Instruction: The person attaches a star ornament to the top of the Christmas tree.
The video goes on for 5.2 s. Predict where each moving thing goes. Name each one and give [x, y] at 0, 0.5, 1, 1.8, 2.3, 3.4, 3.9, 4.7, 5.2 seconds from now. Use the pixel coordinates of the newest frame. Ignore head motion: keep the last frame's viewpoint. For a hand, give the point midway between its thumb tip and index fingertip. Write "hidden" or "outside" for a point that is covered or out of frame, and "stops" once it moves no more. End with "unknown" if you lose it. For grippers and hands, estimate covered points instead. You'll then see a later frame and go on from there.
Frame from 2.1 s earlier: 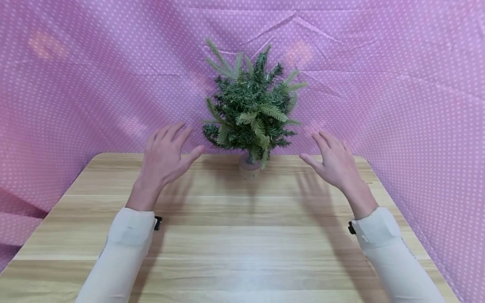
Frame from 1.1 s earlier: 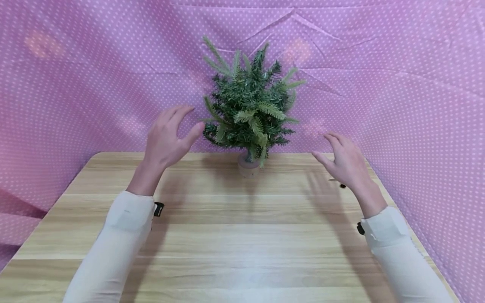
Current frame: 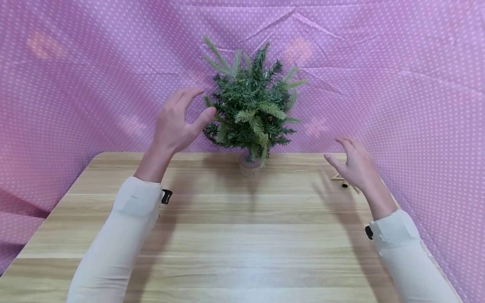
left hand: [207, 99] [215, 97] [222, 91] [234, 86] [243, 87] [250, 82] [252, 84] unknown

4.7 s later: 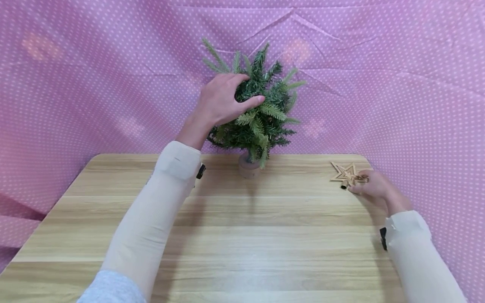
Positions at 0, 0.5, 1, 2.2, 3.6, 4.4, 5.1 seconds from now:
gold star tree topper: [347, 174] [346, 173] [346, 165] [339, 150] [330, 133] [327, 120] [326, 106]
right hand: [349, 181] [349, 179] [348, 170] [341, 157] [330, 142] [327, 131] [326, 117]

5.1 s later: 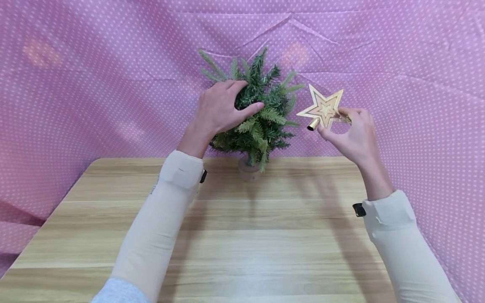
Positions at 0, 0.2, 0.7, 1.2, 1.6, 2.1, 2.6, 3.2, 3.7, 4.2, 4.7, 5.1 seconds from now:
gold star tree topper: [324, 109] [324, 105] [321, 99] [316, 91] [314, 87] [312, 76] [308, 69] [305, 62] [301, 54] [297, 47] [292, 39] [288, 37]
right hand: [324, 120] [324, 116] [321, 110] [316, 103] [314, 99] [311, 88] [307, 81] [304, 74] [301, 65] [296, 59] [291, 54] [286, 51]

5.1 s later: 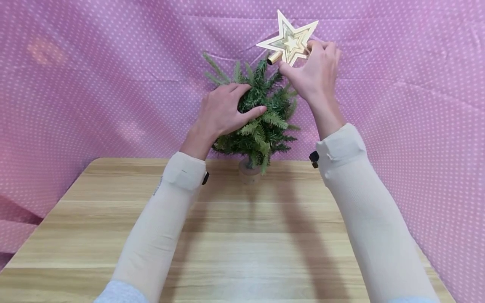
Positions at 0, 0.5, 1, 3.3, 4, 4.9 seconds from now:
gold star tree topper: [291, 42] [284, 41] [286, 42] [279, 45] [280, 47] [275, 45]

